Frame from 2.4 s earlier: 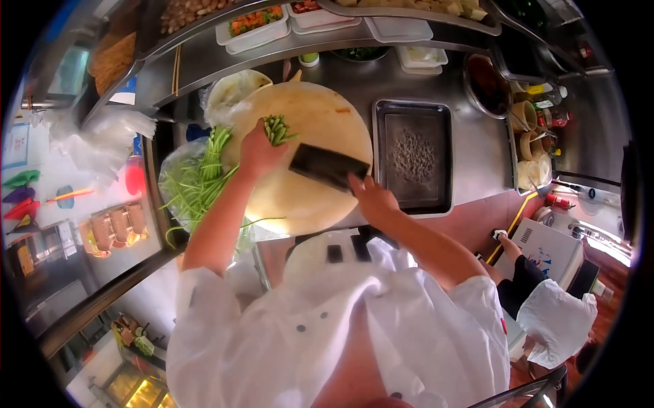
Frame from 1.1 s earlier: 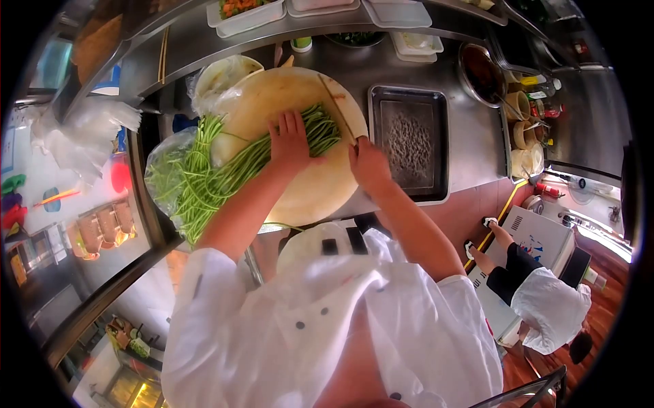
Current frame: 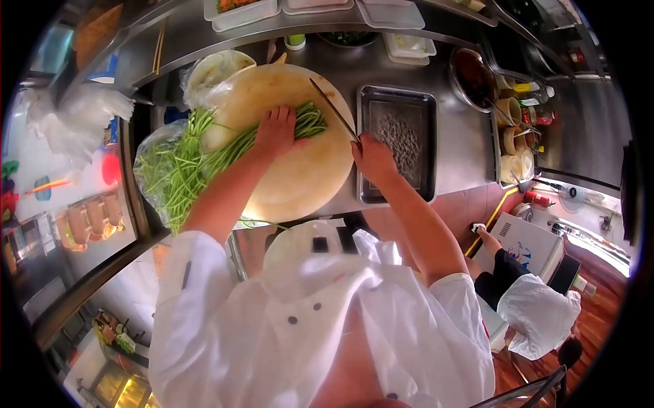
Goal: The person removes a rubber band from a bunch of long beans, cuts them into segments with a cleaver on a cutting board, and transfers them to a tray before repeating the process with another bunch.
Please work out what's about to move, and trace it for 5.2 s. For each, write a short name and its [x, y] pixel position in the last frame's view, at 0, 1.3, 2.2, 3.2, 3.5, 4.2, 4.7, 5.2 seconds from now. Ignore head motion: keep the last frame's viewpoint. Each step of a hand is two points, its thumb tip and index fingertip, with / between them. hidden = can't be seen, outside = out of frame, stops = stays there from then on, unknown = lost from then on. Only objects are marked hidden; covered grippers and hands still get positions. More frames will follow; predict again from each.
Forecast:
cleaver: [336, 111] [336, 114] [342, 116] [319, 124] [314, 116] [315, 108] [373, 162] [359, 150]
bunch of long beans: [245, 144] [250, 148] [245, 143] [247, 143] [245, 144] [237, 143] [232, 150] [232, 150]
handful of small bean tips: hidden hidden hidden [322, 112] [322, 112] [322, 112] [330, 111] [342, 120]
left hand: [302, 141]/[291, 109] [305, 143]/[300, 143] [311, 140]/[297, 107] [311, 133]/[295, 108] [310, 133]/[295, 108] [300, 127]/[287, 102] [321, 117]/[312, 92] [346, 124]/[339, 105]
right hand: [353, 144]/[363, 144] [354, 147]/[363, 147] [355, 146]/[364, 145] [334, 163]/[345, 161] [330, 152]/[339, 150] [330, 142]/[338, 143] [376, 191]/[376, 200] [361, 177]/[361, 186]

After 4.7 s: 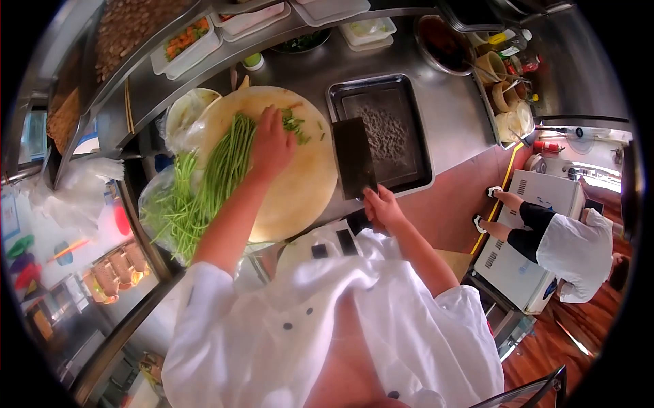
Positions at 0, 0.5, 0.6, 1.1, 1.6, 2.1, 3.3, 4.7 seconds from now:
cleaver: [356, 161] [340, 152] [334, 149] [259, 154] [282, 142] [332, 160] [284, 136] [272, 154]
bunch of long beans: [224, 168] [224, 168] [224, 168] [224, 168] [224, 168] [230, 186] [249, 175] [237, 185]
handful of small bean tips: [293, 125] [312, 130] [297, 128] [231, 120] [183, 117] stops
left hand: [291, 131]/[276, 109] [319, 131]/[308, 113] [321, 131]/[309, 115] [235, 131]/[226, 122] [178, 133]/[178, 128] [260, 172]/[231, 153] [280, 163]/[257, 139] [271, 173]/[248, 149]
right hand: [366, 189]/[368, 199] [349, 178]/[351, 187] [340, 178]/[343, 186] [273, 186]/[281, 191] [299, 173]/[308, 180] [348, 186]/[358, 196] [310, 171]/[319, 166] [294, 181]/[303, 178]

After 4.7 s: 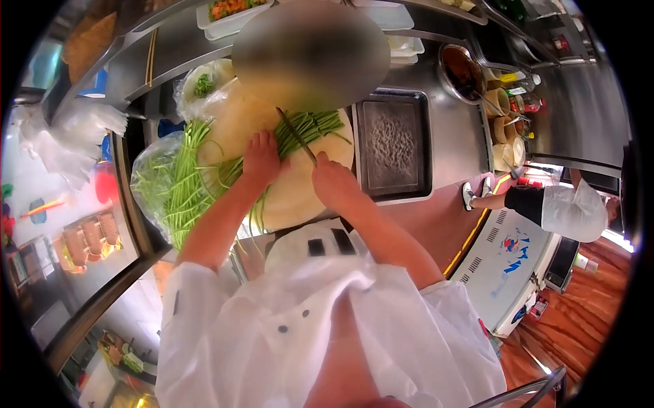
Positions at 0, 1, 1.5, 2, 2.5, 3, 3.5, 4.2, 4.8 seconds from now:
cleaver: [298, 138] [372, 167] [362, 155] [328, 148] [336, 149] [433, 161] [428, 163] [458, 178] [370, 153]
handful of bean segments: [315, 126] [325, 120] [326, 126] [322, 127] [329, 126] [398, 129] stops
left hand: [287, 158]/[268, 130] [336, 120]/[315, 85] [340, 149]/[331, 108] [335, 137]/[329, 115] [351, 135]/[344, 115] [403, 128]/[397, 106] [281, 138]/[282, 124] [368, 132]/[369, 124] [263, 177]/[228, 145]
right hand: [315, 169]/[323, 167] [374, 195]/[374, 201] [364, 182]/[364, 189] [325, 172]/[326, 178] [336, 173]/[339, 178] [427, 187]/[426, 191] [429, 188]/[428, 192] [452, 200]/[448, 204] [384, 184]/[389, 190]

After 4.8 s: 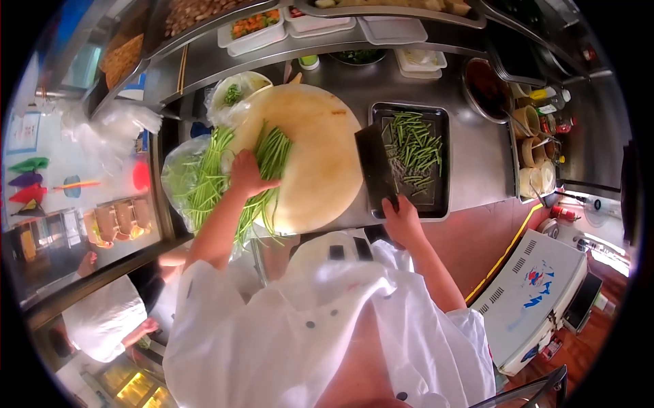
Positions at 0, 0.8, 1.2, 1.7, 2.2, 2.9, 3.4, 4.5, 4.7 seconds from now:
cleaver: [376, 168] [352, 121] [348, 124] [324, 138] [324, 125] [304, 153] [303, 140] [294, 178] [307, 169]
bunch of long beans: [260, 173] [288, 159] [281, 165] [283, 164] [275, 166] [271, 176] [269, 178] [262, 187] [263, 185]
left hand: [277, 183]/[249, 151] [319, 165]/[302, 131] [309, 171]/[295, 142] [310, 170]/[296, 144] [311, 173]/[290, 142] [298, 185]/[280, 153] [297, 181]/[281, 156] [294, 198]/[265, 165] [281, 182]/[266, 165]
right hand: [387, 201]/[393, 207] [369, 150]/[377, 150] [364, 158]/[373, 157] [341, 170]/[351, 168] [340, 156]/[347, 152] [322, 190]/[331, 183] [320, 169]/[327, 164] [317, 211]/[327, 209] [324, 206]/[335, 203]

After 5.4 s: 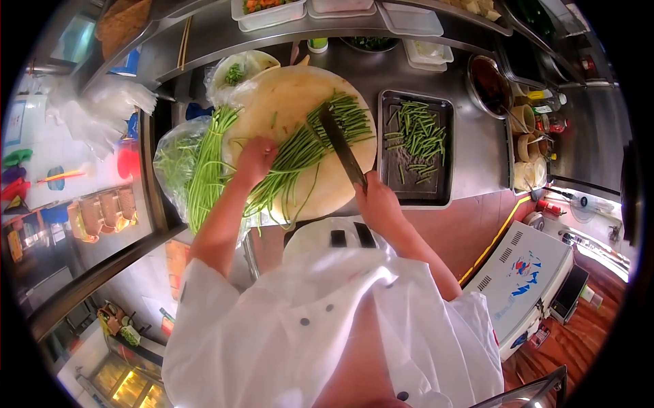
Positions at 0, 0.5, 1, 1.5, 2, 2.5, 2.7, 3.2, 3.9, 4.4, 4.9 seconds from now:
cleaver: [342, 150] [313, 153] [313, 152] [307, 156] [300, 159] [295, 152] [296, 147] [371, 161] [372, 190] [351, 194] [346, 196]
bunch of long beans: [281, 169] [273, 171] [272, 173] [269, 174] [266, 174] [263, 178] [260, 178] [261, 170] stops
single long bean: hidden hidden hidden hidden hidden hidden hidden [322, 161] [323, 171] [312, 180] [310, 182]
left hand: [275, 151]/[272, 147] [306, 186]/[273, 149] [309, 191]/[275, 151] [296, 177]/[275, 150] [296, 171]/[274, 150] [296, 173]/[275, 152] [293, 172]/[272, 150] [311, 166]/[310, 162] [309, 181]/[309, 179] [305, 187]/[303, 186] [308, 189]/[304, 188]
right hand: [359, 186]/[368, 185] [335, 189]/[346, 186] [334, 189]/[344, 185] [332, 192]/[342, 187] [330, 193]/[334, 186] [324, 180]/[327, 177] [324, 178]/[329, 175] [384, 199]/[391, 202] [389, 225]/[394, 224] [376, 224]/[382, 221] [371, 226]/[378, 224]

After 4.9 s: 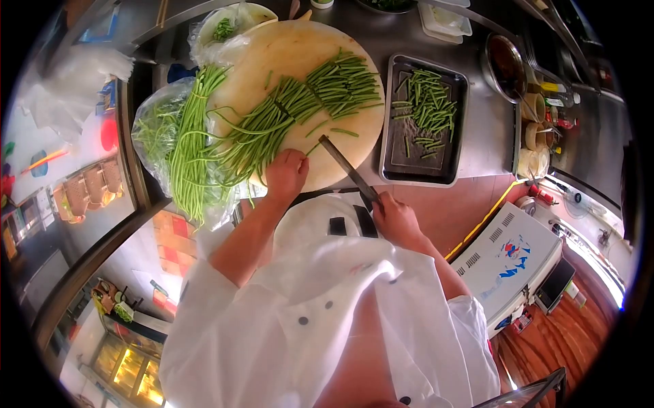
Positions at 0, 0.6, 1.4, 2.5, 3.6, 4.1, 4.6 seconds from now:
cleaver: [349, 170] [344, 167] [373, 151] [380, 146] [378, 143] [290, 133] [265, 136]
bunch of long beans: [255, 138] [255, 138] [255, 138] [255, 138] [251, 142] [243, 153] [239, 150]
left hand: [305, 160]/[301, 159] [307, 158]/[302, 155] [309, 122]/[302, 117] [254, 88]/[245, 86] [275, 160]/[239, 110] [276, 153]/[240, 120] [275, 150]/[239, 124]
right hand: [377, 205]/[383, 204] [373, 202]/[379, 200] [391, 193]/[397, 193] [396, 188]/[402, 191] [394, 185]/[401, 188] [326, 172]/[337, 169] [296, 174]/[308, 166]

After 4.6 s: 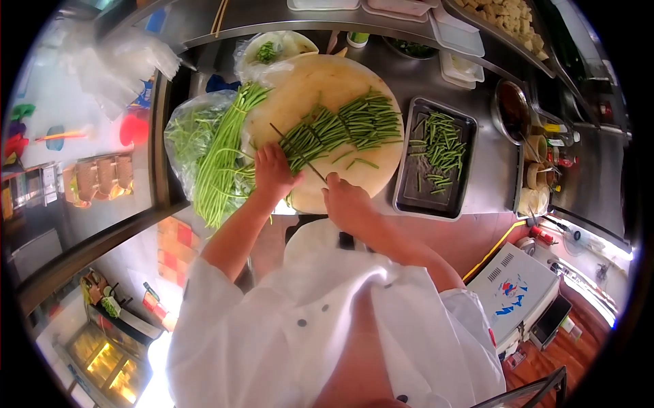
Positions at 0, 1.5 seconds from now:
cleaver: [301, 156] [348, 124]
bunch of long beans: [274, 165] [293, 159]
left hand: [304, 172]/[274, 142] [320, 172]/[297, 136]
right hand: [326, 193]/[336, 187] [366, 168]/[374, 166]

